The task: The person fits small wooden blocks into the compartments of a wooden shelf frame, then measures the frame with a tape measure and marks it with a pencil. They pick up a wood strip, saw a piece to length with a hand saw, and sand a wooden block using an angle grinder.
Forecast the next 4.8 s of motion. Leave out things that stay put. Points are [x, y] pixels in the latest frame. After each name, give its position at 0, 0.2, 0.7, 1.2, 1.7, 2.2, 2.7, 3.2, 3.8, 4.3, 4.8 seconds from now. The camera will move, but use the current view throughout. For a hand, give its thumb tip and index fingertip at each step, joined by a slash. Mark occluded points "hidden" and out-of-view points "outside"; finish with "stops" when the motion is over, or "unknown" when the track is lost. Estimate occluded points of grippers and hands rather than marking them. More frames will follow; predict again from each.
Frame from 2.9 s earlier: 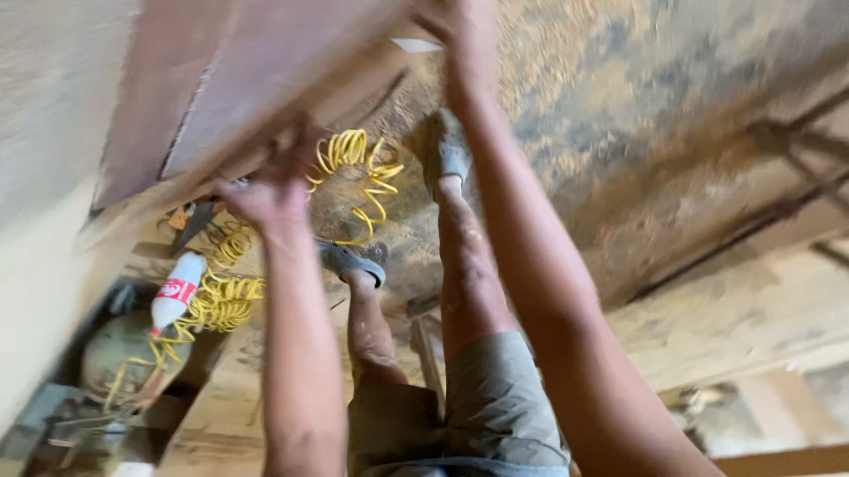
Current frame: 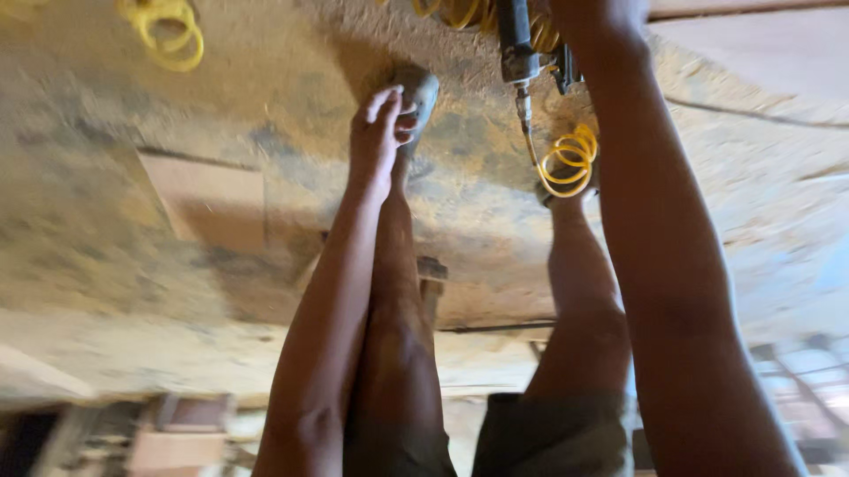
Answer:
hand saw with orange handle: hidden [488, 10] [367, 299] [35, 409] outside outside [140, 476] [225, 472] outside [410, 473] [493, 472]
dark pencil: hidden hidden hidden hidden [146, 388] [157, 438] [163, 468] [235, 435] hidden hidden hidden
left hand: [407, 63]/[415, 52] [429, 126]/[437, 114] [407, 280]/[470, 279] [88, 354]/[168, 343] [121, 410]/[132, 400] [48, 453]/[55, 435] [159, 465]/[160, 452] [234, 438]/[233, 426] [315, 447]/[310, 441] [391, 444]/[383, 440] [429, 455]/[427, 449]
right hand: outside [613, 114]/[633, 113] [591, 441]/[572, 397] outside outside outside [66, 476]/[54, 476] [177, 473]/[165, 474] outside [372, 475]/[367, 474] [457, 472]/[450, 472]

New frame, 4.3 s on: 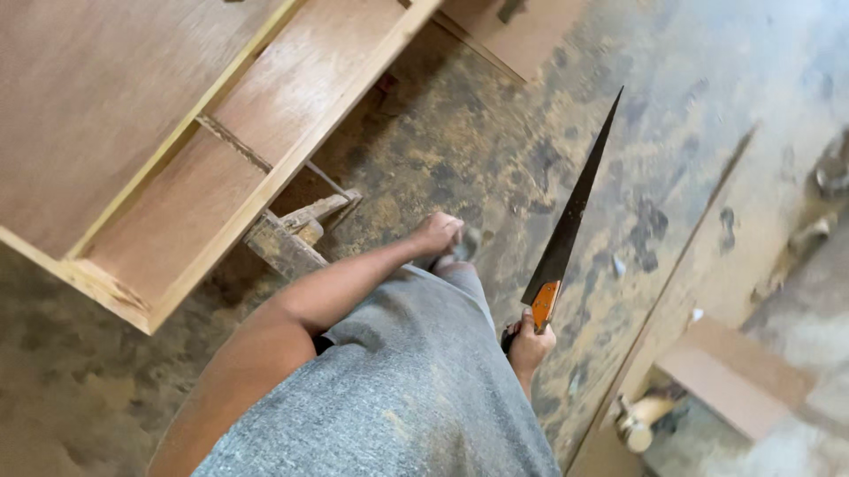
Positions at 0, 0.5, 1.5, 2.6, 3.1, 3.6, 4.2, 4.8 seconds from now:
hand saw with orange handle: [566, 232] [584, 15] outside outside outside outside [484, 47] [456, 39]
small yellowish wooden block: hidden outside hidden hidden outside outside [416, 2] [392, 42]
left hand: [459, 223]/[456, 240] [449, 121]/[461, 138] unknown
right hand: [528, 309]/[524, 319] [592, 119]/[592, 136] [600, 12]/[605, 31] outside/[594, 6] [551, 36]/[544, 41] [548, 79]/[548, 94] [510, 114]/[509, 125] [491, 107]/[494, 119]

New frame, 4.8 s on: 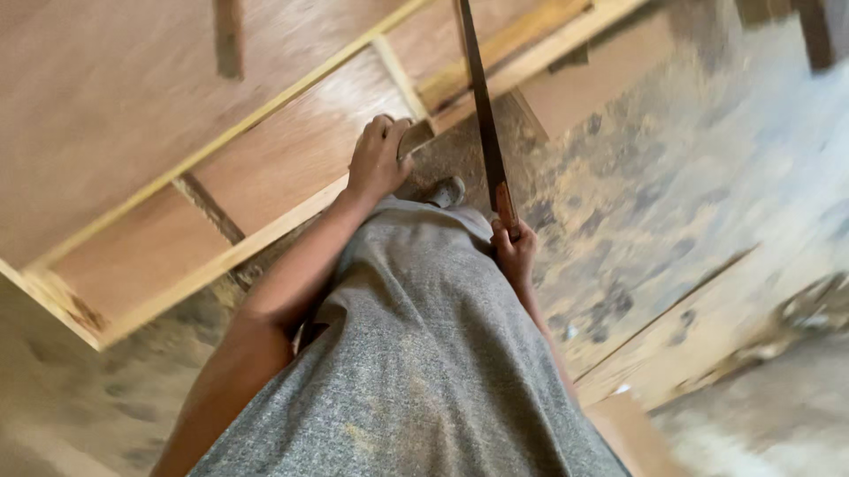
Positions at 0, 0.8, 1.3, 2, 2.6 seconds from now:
hand saw with orange handle: [487, 133] [329, 200] [316, 215] [370, 343] [333, 428]
small yellowish wooden block: [409, 140] [300, 260] [262, 306] [277, 320] [263, 369]
left hand: [407, 155]/[407, 121] [310, 265]/[290, 249] [271, 306]/[255, 287] [278, 331]/[305, 326] [256, 363]/[280, 352]
right hand: [498, 221]/[498, 230] [415, 218]/[426, 241] [399, 250]/[413, 267] [380, 423]/[366, 432] outside

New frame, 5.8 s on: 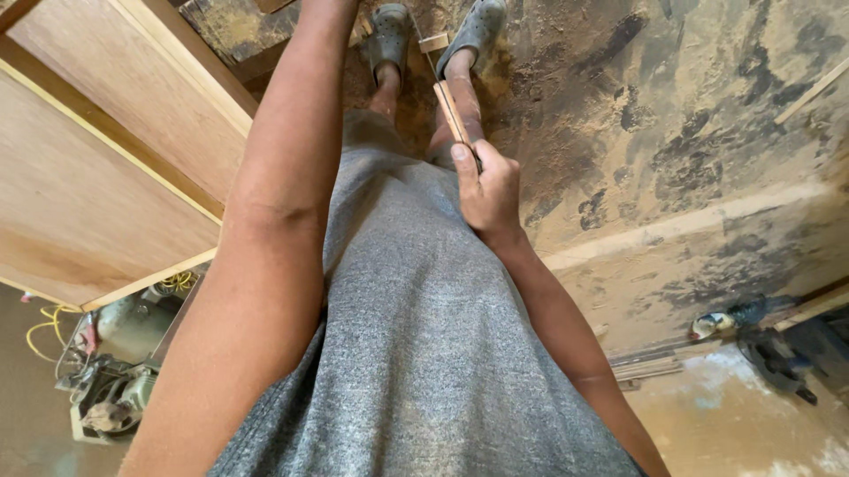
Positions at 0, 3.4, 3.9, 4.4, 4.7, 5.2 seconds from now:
hand saw with orange handle: [444, 93] [436, 32] [434, 6] outside outside outside
right hand: [458, 145]/[466, 164] [470, 118]/[472, 147] [479, 90]/[485, 121] [553, 105]/[538, 143] [624, 2]/[600, 68] outside

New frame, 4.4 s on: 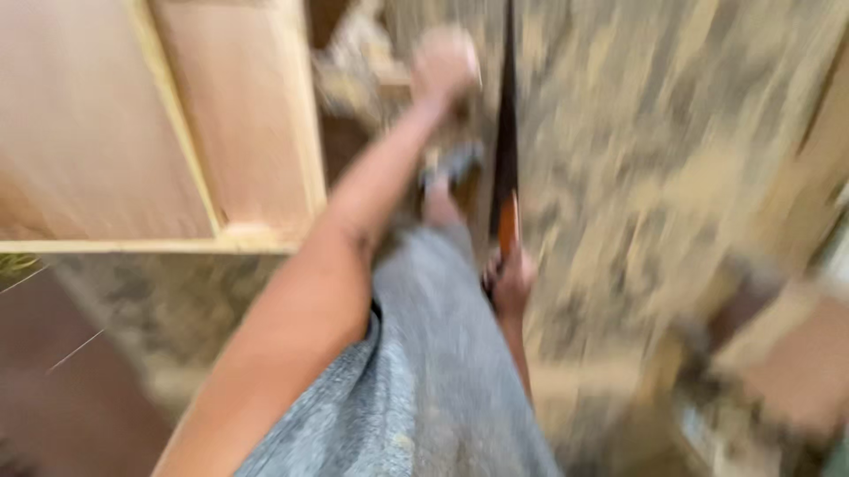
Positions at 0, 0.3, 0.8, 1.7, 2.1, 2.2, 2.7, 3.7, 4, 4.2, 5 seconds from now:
hand saw with orange handle: [507, 146] [573, 122] outside outside outside outside outside hidden hidden hidden hidden
small yellowish wooden block: [444, 73] [431, 78] [421, 60] outside outside outside outside hidden hidden hidden hidden
left hand: [481, 30]/[467, 18] [472, 88]/[461, 30] [445, 74]/[428, 41] outside outside outside outside unknown
right hand: [521, 244]/[502, 265] [583, 206]/[558, 234] [684, 77]/[658, 121] outside outside outside outside unknown

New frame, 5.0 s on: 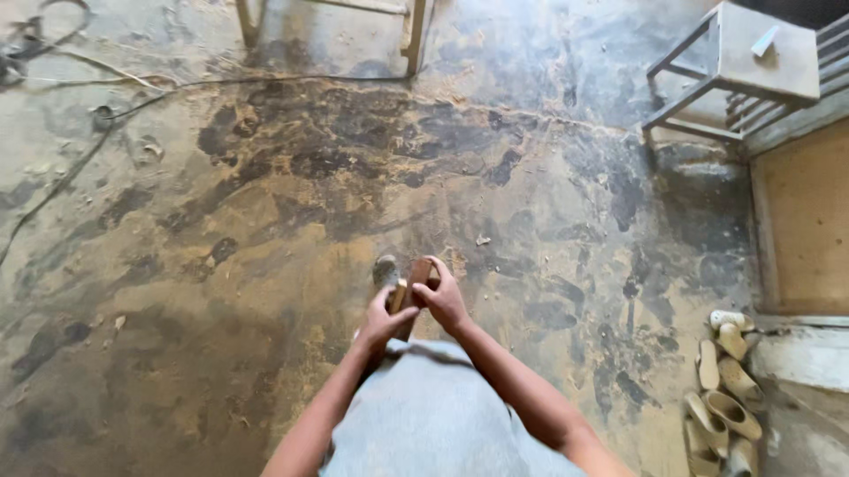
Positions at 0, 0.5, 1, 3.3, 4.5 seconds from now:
small yellowish wooden block: [397, 297] [398, 78] outside outside outside
small reddish wooden block: [415, 291] [416, 102] [448, 18] outside outside
left hand: [415, 309]/[405, 290] [418, 106]/[410, 97] [440, 2]/outside outside outside
right hand: [418, 287]/[426, 260] outside outside/[461, 0] outside outside

